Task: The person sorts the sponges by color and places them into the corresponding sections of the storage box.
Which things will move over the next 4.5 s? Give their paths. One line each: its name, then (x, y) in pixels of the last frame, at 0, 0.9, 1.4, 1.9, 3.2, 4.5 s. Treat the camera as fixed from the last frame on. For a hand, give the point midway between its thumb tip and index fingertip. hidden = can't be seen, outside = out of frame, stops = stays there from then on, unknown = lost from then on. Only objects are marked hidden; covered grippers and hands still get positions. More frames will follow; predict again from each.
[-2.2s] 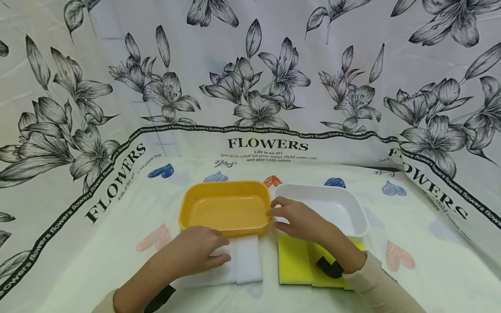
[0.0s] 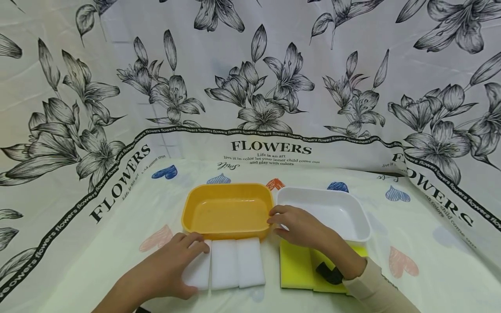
white sponge: (196, 266) (197, 242) (198, 228) (199, 219) (202, 208) (206, 213)
left hand: (197, 274) (199, 251) (199, 237) (199, 228) (202, 214) (208, 218)

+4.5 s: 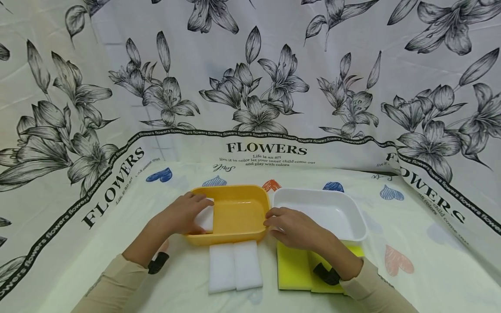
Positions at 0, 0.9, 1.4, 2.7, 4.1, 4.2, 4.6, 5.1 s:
left hand: (205, 221) (207, 224) (208, 221) (208, 221) (222, 278) (223, 279) (222, 281) (221, 283)

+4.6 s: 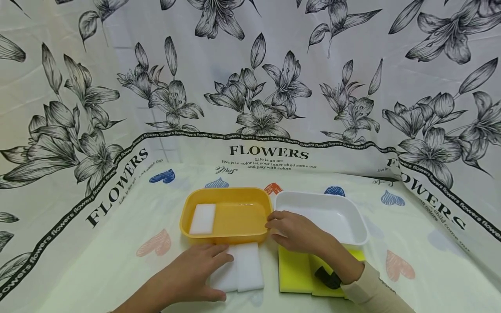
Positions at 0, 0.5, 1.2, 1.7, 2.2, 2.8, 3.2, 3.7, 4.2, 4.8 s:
white sponge: (225, 270) (224, 270) (223, 269) (224, 270) (224, 269) (220, 255) (216, 242) (217, 233) (217, 221) (220, 216)
left hand: (225, 281) (223, 284) (223, 280) (223, 277) (222, 275) (217, 263) (212, 250) (212, 241) (211, 227) (215, 220)

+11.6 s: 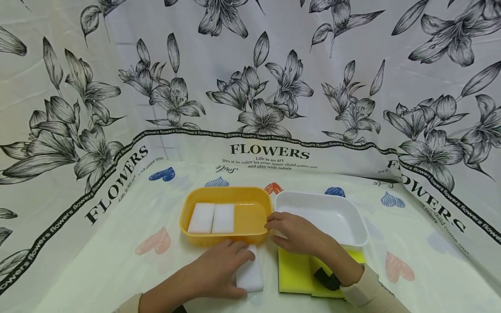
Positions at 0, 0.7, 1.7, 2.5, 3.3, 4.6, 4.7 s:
white sponge: (248, 269) (253, 258) (246, 225) (241, 218) (246, 215) stops
left hand: (245, 281) (249, 272) (240, 237) (236, 225) (243, 220) (241, 225) (241, 225)

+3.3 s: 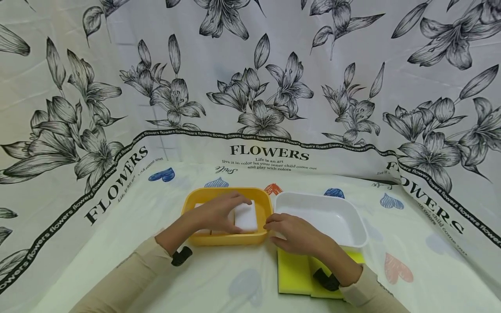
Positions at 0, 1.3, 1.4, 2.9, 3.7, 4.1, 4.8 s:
left hand: (243, 221) (241, 226) (241, 226) (267, 241) (273, 245) unknown
right hand: (262, 238) (263, 237) (263, 237) (285, 250) (281, 282) (280, 281) (277, 297)

